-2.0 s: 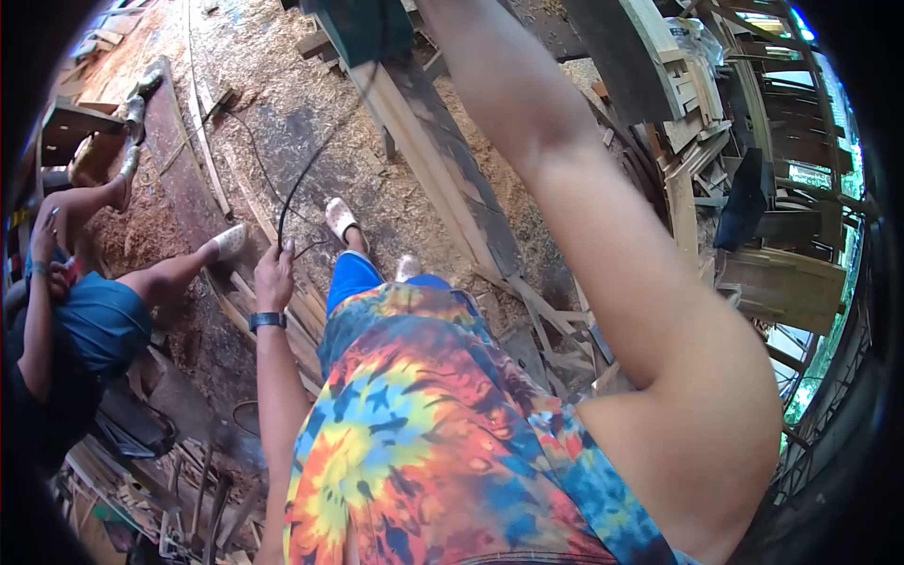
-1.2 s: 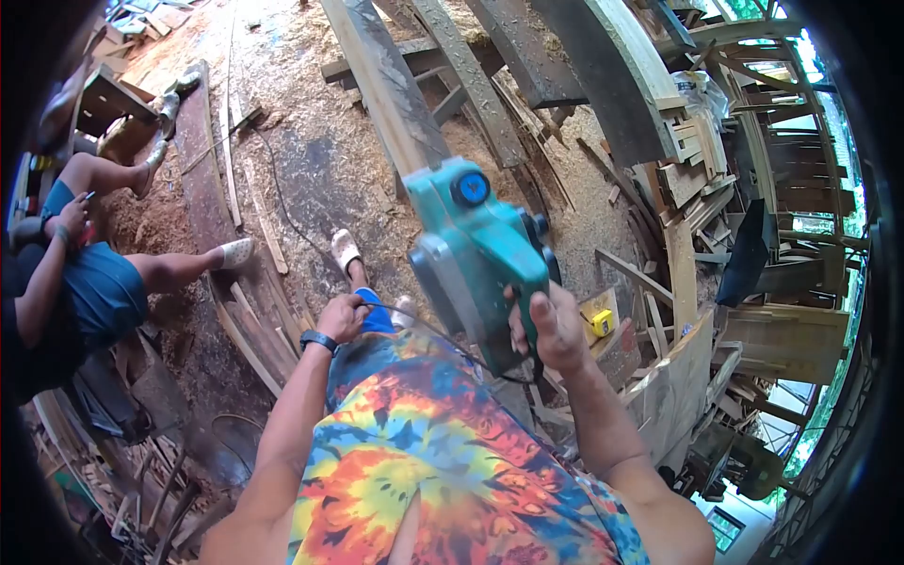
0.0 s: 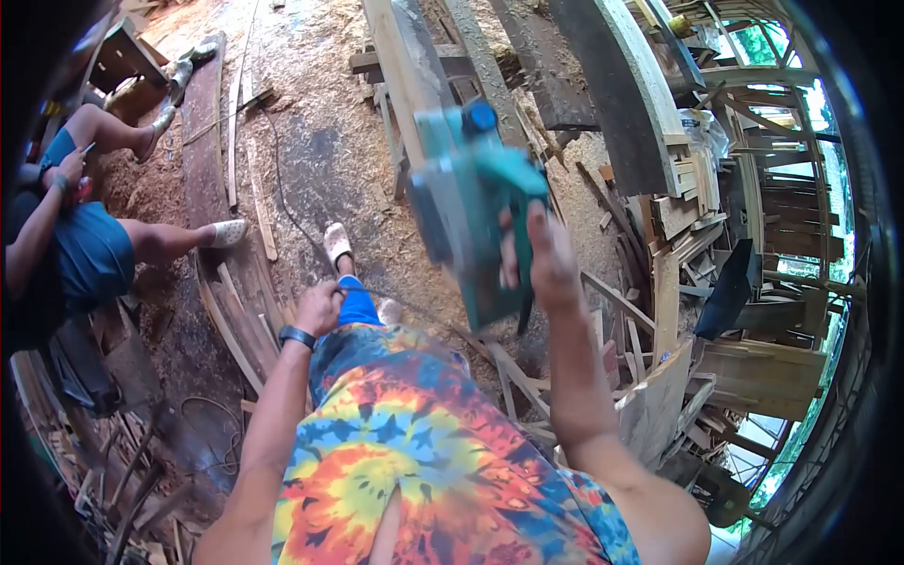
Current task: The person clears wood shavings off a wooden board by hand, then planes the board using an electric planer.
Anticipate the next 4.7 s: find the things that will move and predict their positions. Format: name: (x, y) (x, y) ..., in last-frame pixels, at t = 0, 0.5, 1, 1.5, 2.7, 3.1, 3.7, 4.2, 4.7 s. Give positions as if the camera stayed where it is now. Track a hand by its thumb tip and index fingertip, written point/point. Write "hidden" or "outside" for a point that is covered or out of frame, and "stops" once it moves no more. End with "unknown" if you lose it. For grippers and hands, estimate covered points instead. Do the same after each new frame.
teal electric planer: (473, 212) (471, 192) outside (415, 6) outside outside (506, 320) (453, 134) outside
black power cord: (395, 299) (408, 299) (326, 146) (325, 199) (399, 207) (335, 144) (406, 348) (379, 287) (343, 141)
left hand: (341, 292)/(341, 293) (352, 282)/(349, 283) (300, 183)/(297, 190) (304, 224)/(299, 232) (357, 230)/(348, 230) (295, 206)/(291, 212) (390, 324)/(380, 318) (334, 263)/(324, 264) (307, 215)/(300, 215)
right hand: (542, 203)/(504, 220) (541, 203)/(506, 221) outside outside outside outside (571, 383)/(534, 365) (515, 106)/(481, 137) outside

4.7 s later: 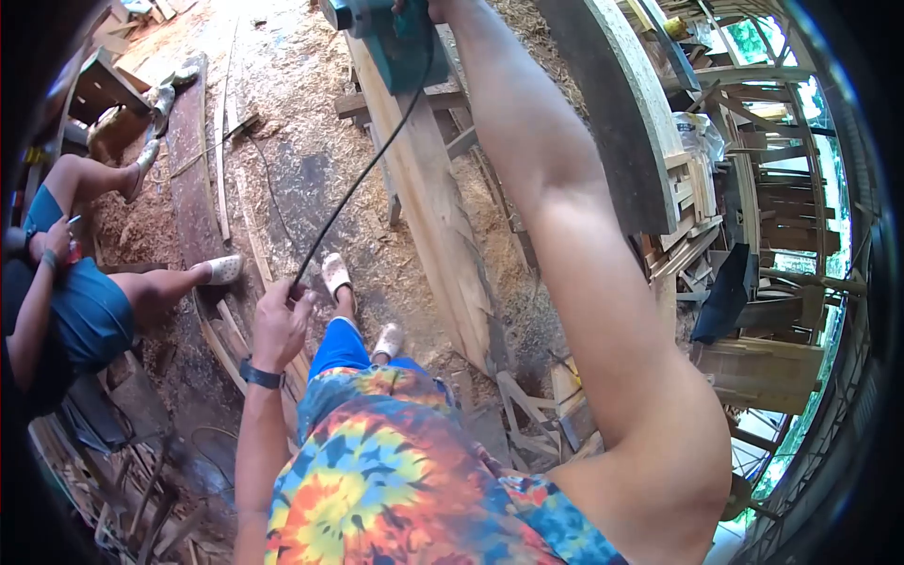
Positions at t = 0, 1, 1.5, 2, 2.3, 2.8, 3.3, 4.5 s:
teal electric planer: (393, 34) (497, 316) (386, 30) (447, 179) (486, 324) (505, 360) (427, 162) (503, 358)
black power cord: (336, 212) (417, 382) (373, 236) (319, 276) (400, 368) (422, 382) (412, 330) (397, 373)
left hand: (308, 296)/(301, 294) (366, 345)/(357, 337) (323, 282)/(317, 276) (289, 293)/(287, 292) (354, 332)/(349, 331) (387, 355)/(385, 348) (346, 303)/(339, 301) (369, 346)/(353, 341)
right hand: outside (564, 354)/(525, 350) outside/(395, 2) (465, 71)/(438, 104) (565, 337)/(520, 329) (575, 410)/(540, 387) (497, 107)/(465, 143) (564, 408)/(527, 393)

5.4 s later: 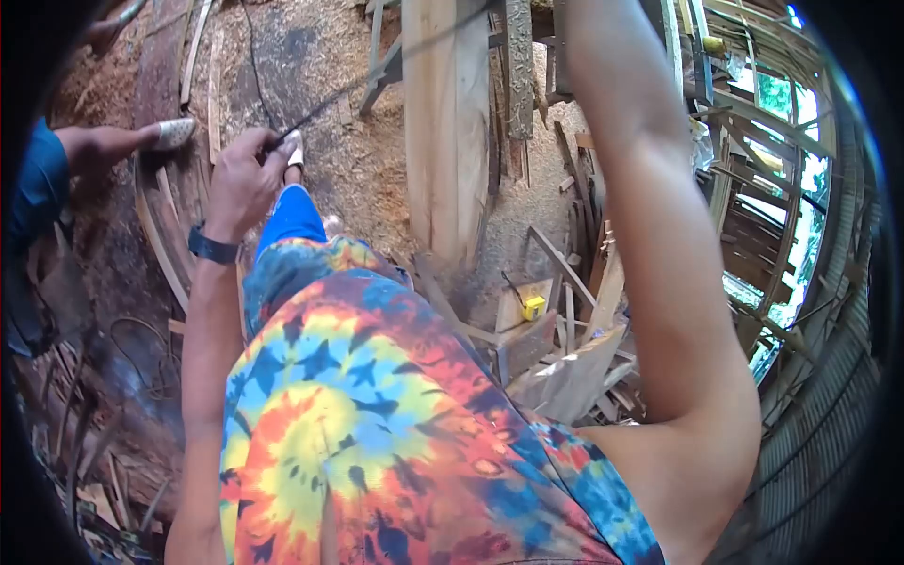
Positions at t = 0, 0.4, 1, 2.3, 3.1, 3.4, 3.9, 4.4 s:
teal electric planer: (494, 131) (487, 51) (468, 210) (467, 122) (445, 149) (443, 56) hidden hidden
black power cord: (339, 95) (318, 162) (351, 258) (351, 223) (367, 247) (368, 238) (404, 136) outside
left hand: (287, 143)/(277, 146) (280, 174)/(276, 178) (317, 220)/(305, 218) (288, 199)/(285, 197) (300, 207)/(298, 200) (307, 193)/(303, 185) (316, 117)/(308, 110) (245, 53)/(238, 48)
right hand: outside outside (564, 258)/(508, 241) (567, 108)/(508, 114) (541, 173)/(486, 173) (558, 49)/(495, 68) unknown

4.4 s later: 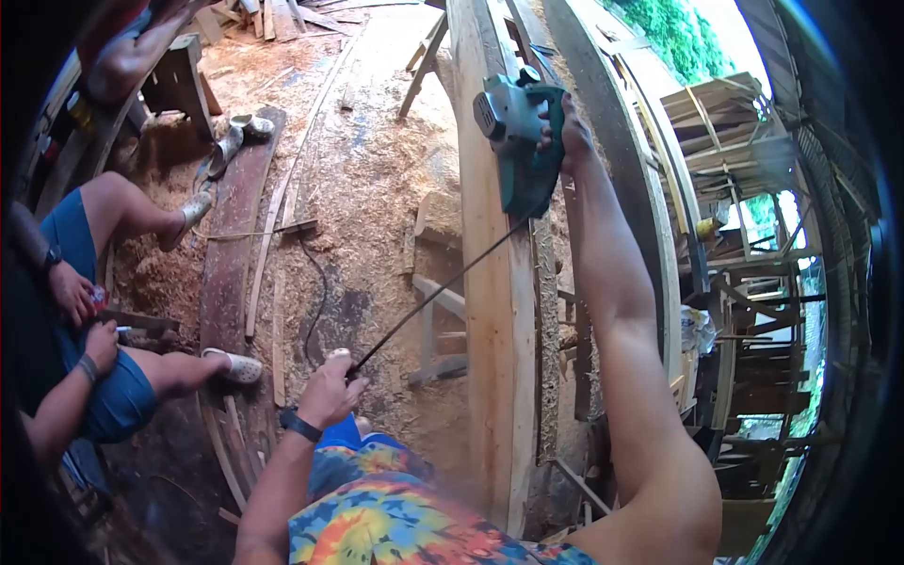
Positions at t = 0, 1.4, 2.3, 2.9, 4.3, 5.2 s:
teal electric planer: (520, 138) (535, 192) (568, 331) (553, 433) (553, 203) (549, 420)
black power cord: (417, 308) (436, 355) (396, 400) (422, 460) (393, 277) (430, 454)
left hand: (362, 381)/(354, 371) (375, 324)/(362, 324) (356, 359)/(343, 351) (367, 412)/(363, 404) (348, 309)/(333, 305) (385, 415)/(367, 401)
right hand: (570, 97)/(542, 118) (591, 164)/(560, 183) (605, 348)/(566, 349) (606, 480)/(561, 467) (588, 178)/(561, 196) (603, 463)/(560, 458)

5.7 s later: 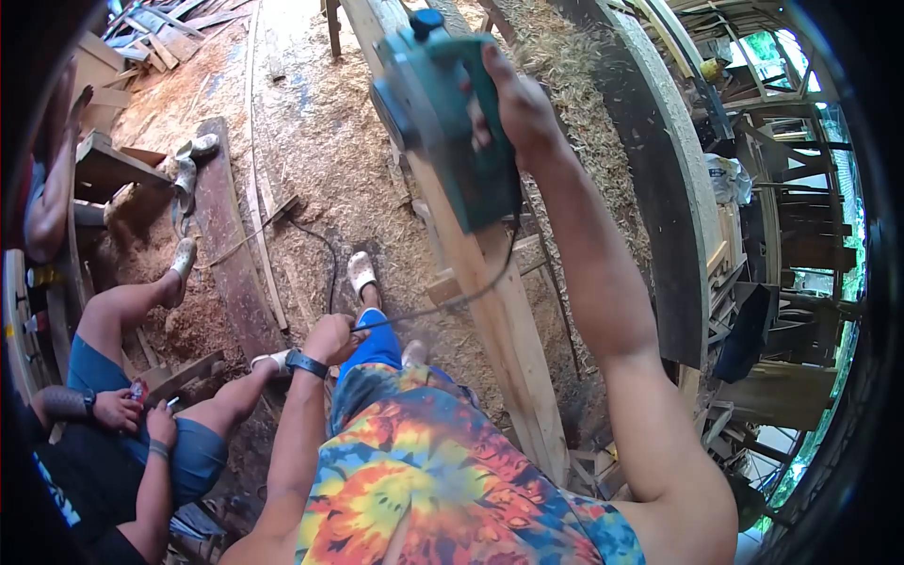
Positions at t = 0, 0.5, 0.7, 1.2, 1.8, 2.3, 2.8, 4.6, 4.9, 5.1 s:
teal electric planer: (449, 120) (400, 10) (458, 113) (558, 435) (520, 296) (403, 32) (464, 163) (428, 89) (496, 242) (530, 360)
black power cord: (417, 314) (347, 214) (370, 304) (457, 420) (452, 372) (354, 227) (370, 273) (362, 232) (381, 316) (435, 391)
left hand: (368, 332)/(352, 334) (328, 301)/(312, 308) (338, 337)/(318, 343) (426, 407)/(409, 401) (394, 370)/(370, 368) (339, 303)/(327, 306) (337, 326)/(324, 326) (347, 327)/(336, 325) (349, 358)/(339, 357) (386, 389)/(376, 385)
right hand: (493, 47)/(467, 88) outside (490, 50)/(468, 90) (606, 486)/(573, 466) (586, 292)/(547, 307) outside (458, 43)/(438, 70) (426, 5)/(409, 34) (520, 135)/(485, 156) (597, 332)/(555, 326)

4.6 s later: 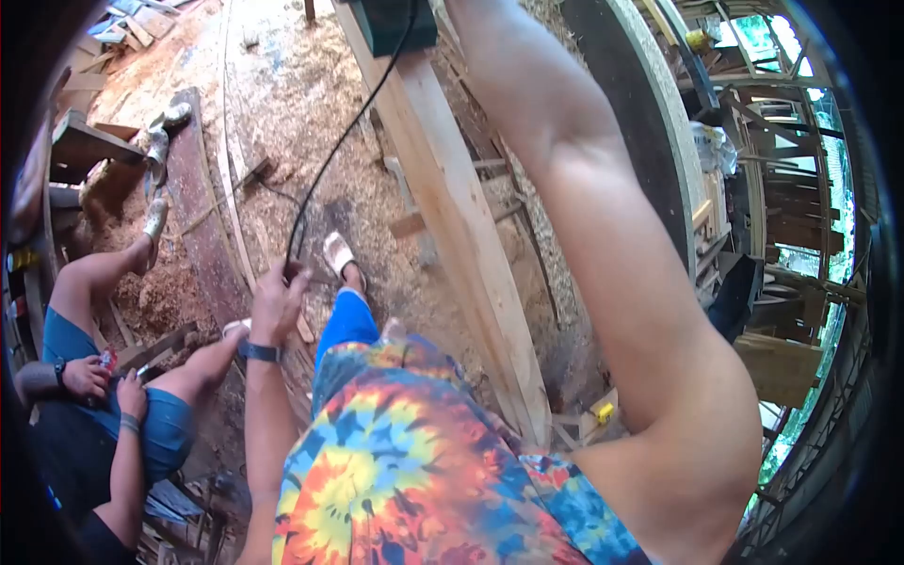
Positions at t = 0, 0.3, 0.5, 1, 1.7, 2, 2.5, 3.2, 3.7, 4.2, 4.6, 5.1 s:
teal electric planer: (393, 21) (462, 164) (503, 293) (547, 409) (450, 167) (397, 28) (439, 122) (544, 405) (495, 236) outside (389, 9) (531, 358)
black power cord: (322, 169) (343, 259) (404, 343) (439, 403) (440, 329) (372, 218) (372, 269) (428, 387) (434, 354) (356, 203) (331, 207) (429, 385)
left hand: (306, 271)/(295, 271) (309, 306)/(299, 307) (350, 342)/(340, 338) (422, 398)/(417, 389) (360, 322)/(361, 313) (335, 291)/(325, 278) (331, 318)/(326, 315) (403, 388)/(406, 378) (375, 339)/(363, 335) (331, 302)/(323, 291) (300, 310)/(291, 301) (376, 382)/(362, 380)
right hand: outside (483, 39)/(448, 71) (580, 252)/(531, 253) (600, 465)/(573, 431) (523, 107)/(486, 133) outside (496, 51)/(462, 86) (596, 454)/(568, 429) (554, 211)/(520, 226) outside outside (600, 386)/(563, 370)

